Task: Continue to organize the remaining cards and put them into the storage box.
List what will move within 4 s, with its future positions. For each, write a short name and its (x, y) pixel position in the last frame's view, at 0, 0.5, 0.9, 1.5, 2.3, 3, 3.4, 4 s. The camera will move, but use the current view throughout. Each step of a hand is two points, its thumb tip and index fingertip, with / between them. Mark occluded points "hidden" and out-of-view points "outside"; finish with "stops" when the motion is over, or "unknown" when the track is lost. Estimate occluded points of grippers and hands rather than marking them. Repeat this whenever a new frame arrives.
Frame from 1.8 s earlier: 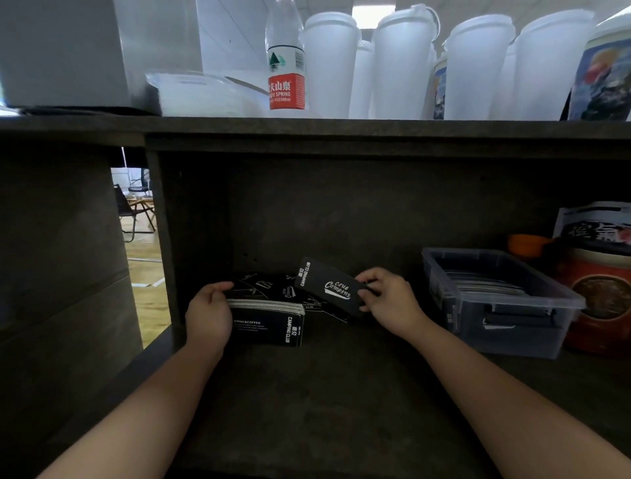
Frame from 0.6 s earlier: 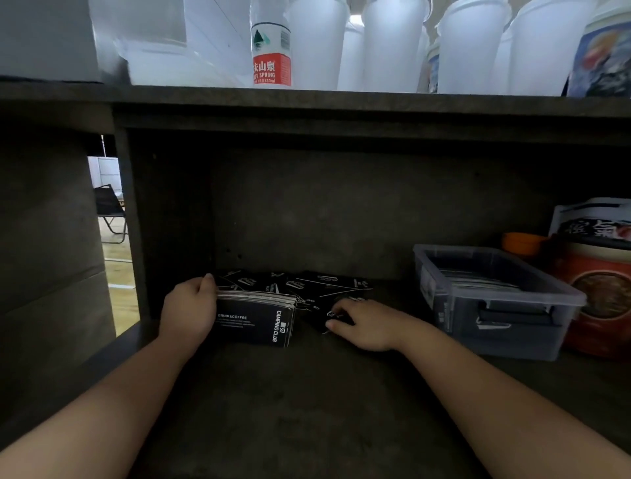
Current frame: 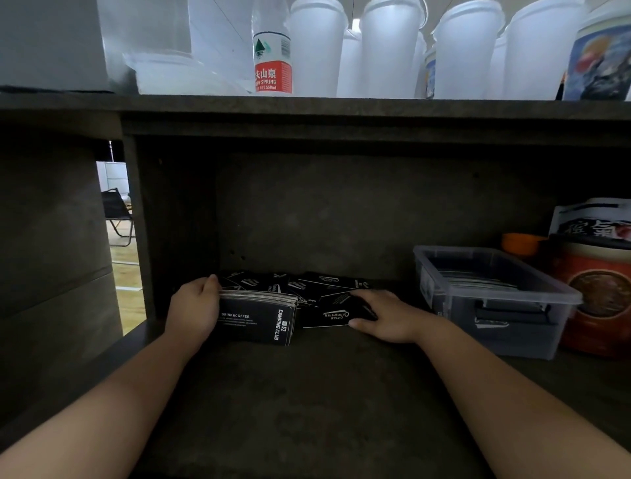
black printed card: (335, 312) (323, 287) (349, 293) (272, 290) hidden hidden hidden hidden
black printed card: hidden hidden hidden hidden (359, 315) (368, 303) (366, 305) (329, 294)
left hand: (210, 272)/(223, 296) (211, 272)/(223, 296) (209, 274)/(220, 298) (221, 268)/(238, 285) (224, 283)/(235, 286) (222, 286)/(237, 295) (221, 285)/(237, 293) (223, 283)/(238, 287)
right hand: (347, 321)/(349, 291) (347, 292)/(350, 297) (371, 304)/(366, 289) (315, 306)/(298, 302) (350, 301)/(374, 312) (381, 323)/(398, 291) (377, 324)/(403, 288) (366, 297)/(337, 281)

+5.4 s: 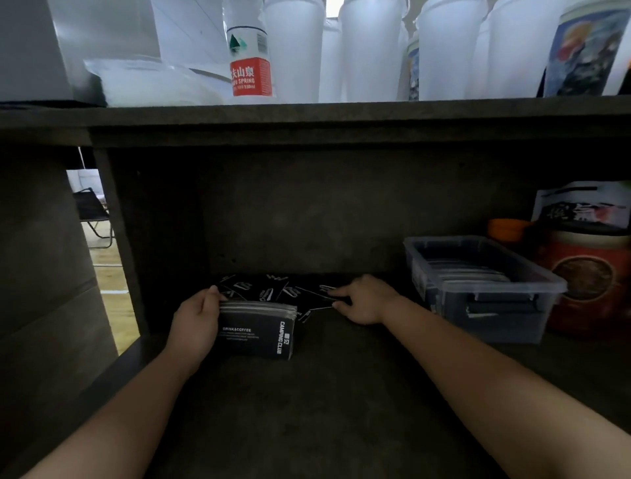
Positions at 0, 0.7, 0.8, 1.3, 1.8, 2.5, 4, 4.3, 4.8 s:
stack of black cards: (256, 330) (256, 330) (256, 330) (258, 331) (259, 335) (244, 322) (253, 334) (241, 333) (241, 333)
black printed card: (317, 295) (334, 304) (334, 300) (311, 325) hidden hidden hidden hidden hidden
black printed card: hidden hidden hidden hidden hidden hidden hidden (310, 311) (328, 310)
left hand: (213, 284)/(230, 303) (213, 285)/(230, 303) (213, 285)/(229, 304) (214, 279)/(226, 287) (230, 286)/(240, 302) (203, 282)/(217, 300) (213, 279)/(231, 306) (188, 280)/(209, 304) (191, 281)/(214, 304)
right hand: (331, 302)/(328, 289) (355, 322)/(354, 297) (356, 311)/(354, 292) (311, 306)/(304, 310) (281, 331)/(281, 301) (358, 325)/(366, 294) (302, 320)/(299, 288) (315, 305)/(322, 298) (342, 313)/(345, 287)

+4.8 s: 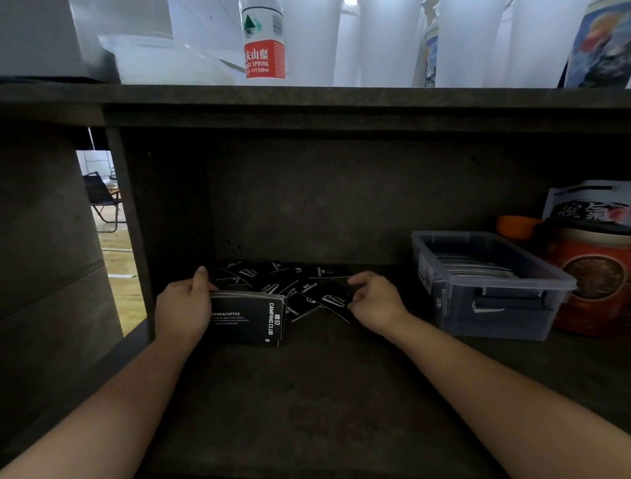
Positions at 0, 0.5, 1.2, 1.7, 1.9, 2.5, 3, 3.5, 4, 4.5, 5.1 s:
stack of black cards: (246, 318) (250, 319) (273, 328) (272, 318) (268, 323) (241, 318) (229, 323) (231, 324) stops
black printed card: (363, 308) (363, 308) (363, 308) (363, 308) (363, 308) (363, 308) (363, 308) (363, 308) (350, 314) (341, 319) (327, 302)
left hand: (199, 265)/(221, 288) (204, 265)/(226, 289) (242, 273)/(257, 300) (247, 273)/(257, 301) (231, 270)/(240, 304) (197, 270)/(211, 297) (190, 276)/(203, 302) (196, 273)/(220, 281) (200, 278)/(204, 297) stops
right hand: (347, 303)/(351, 277) (347, 283)/(344, 275) (286, 298)/(283, 273) (278, 333)/(277, 280) (293, 300)/(291, 283) (326, 301)/(325, 280) (324, 312)/(330, 289) (269, 318)/(256, 280) (293, 295)/(294, 282) (343, 332)/(339, 292) (343, 308)/(328, 293)

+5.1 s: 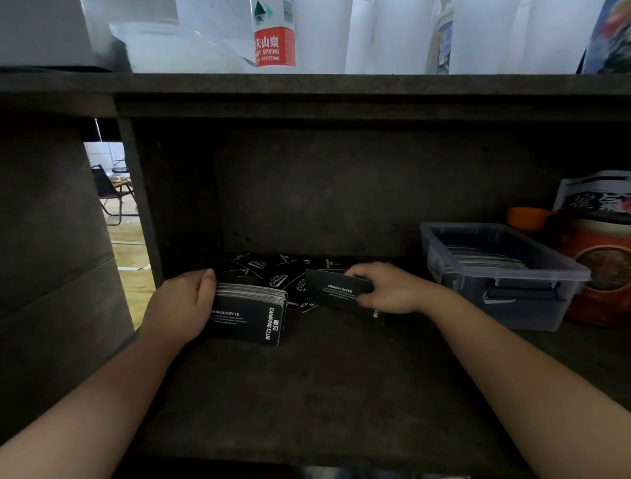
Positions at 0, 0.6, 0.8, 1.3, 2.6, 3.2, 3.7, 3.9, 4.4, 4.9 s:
stack of black cards: (247, 314) (249, 317) (250, 315) (242, 303) (241, 304) (345, 297) (353, 293) (352, 291) (355, 294) (354, 295)
black printed card: hidden hidden hidden hidden hidden (249, 291) (249, 291) (267, 279) (299, 264) hidden
left hand: (211, 270)/(217, 290) (221, 270)/(232, 284) (220, 270)/(227, 286) (204, 263)/(209, 282) (202, 260)/(212, 273) (296, 275)/(305, 252) (317, 247)/(316, 248) (269, 290)/(242, 270) (272, 248)/(276, 246) (321, 248)/(329, 251)
right hand: (354, 299)/(338, 285) (270, 276)/(272, 256) (276, 277)/(268, 267) (312, 306)/(319, 292) (260, 289)/(261, 277) (359, 305)/(354, 273) (356, 296)/(362, 276) (358, 296)/(363, 275) (360, 304)/(366, 239) (359, 302)/(359, 265)

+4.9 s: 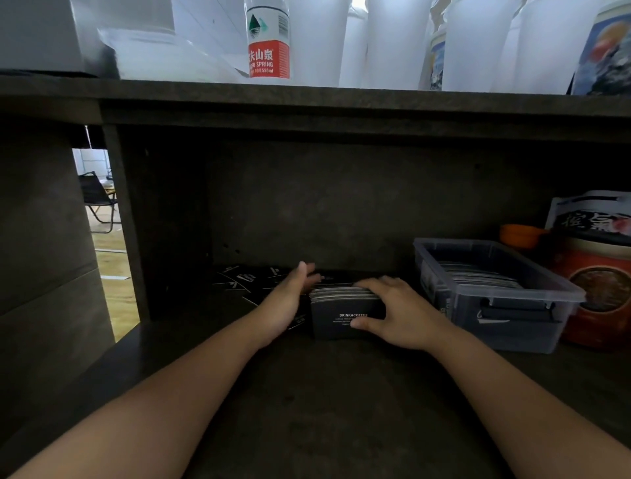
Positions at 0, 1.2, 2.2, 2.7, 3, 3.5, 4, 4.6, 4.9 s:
black printed card: (287, 310) (287, 310) (280, 310) (270, 305) (318, 283) hidden hidden hidden hidden
black printed card: hidden hidden hidden hidden hidden (248, 275) (263, 277) (284, 268) (323, 284)
left hand: (311, 263)/(320, 265) (244, 270)/(247, 255) (273, 312)/(263, 292) (265, 309)/(241, 297) (285, 273)/(293, 268) (327, 272)/(339, 305) (274, 288)/(254, 264) (267, 262)/(268, 258) (299, 293)/(310, 282)
right hand: (349, 319)/(350, 280) (350, 322)/(350, 282) (350, 324)/(355, 300) (352, 323)/(355, 294) (351, 323)/(359, 261) (349, 323)/(348, 296) (351, 322)/(347, 296) (349, 323)/(348, 296) (349, 324)/(354, 262)

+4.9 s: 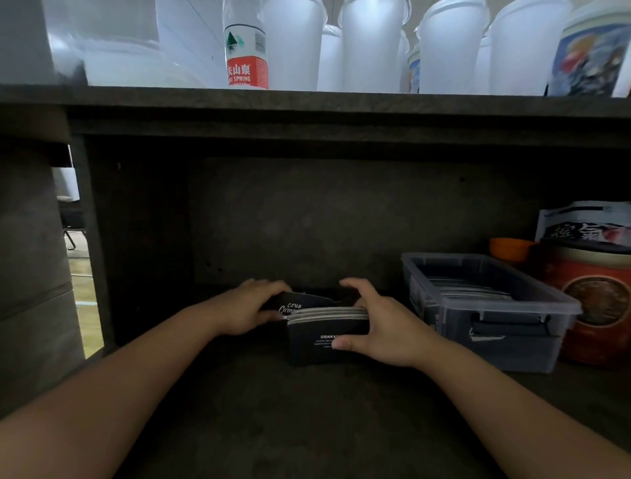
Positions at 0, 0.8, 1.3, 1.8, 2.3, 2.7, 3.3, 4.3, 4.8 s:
black printed card: hidden hidden (275, 307) (263, 307) (276, 291) hidden hidden hidden hidden
black printed card: hidden hidden hidden hidden hidden hidden (301, 303) (299, 279) hidden
left hand: (281, 312)/(293, 300) (290, 261)/(320, 273) (287, 316)/(278, 295) (254, 319)/(250, 309) (255, 293)/(263, 283) (298, 267)/(333, 288) (292, 307)/(285, 277) (267, 285)/(270, 281) (260, 324)/(241, 290)
right hand: (330, 344)/(337, 277) (328, 345)/(330, 301) (329, 348)/(334, 317) (329, 349)/(334, 317) (331, 351)/(344, 265) (330, 349)/(334, 287) (330, 348)/(328, 303) (330, 351)/(346, 262) (331, 348)/(329, 304)

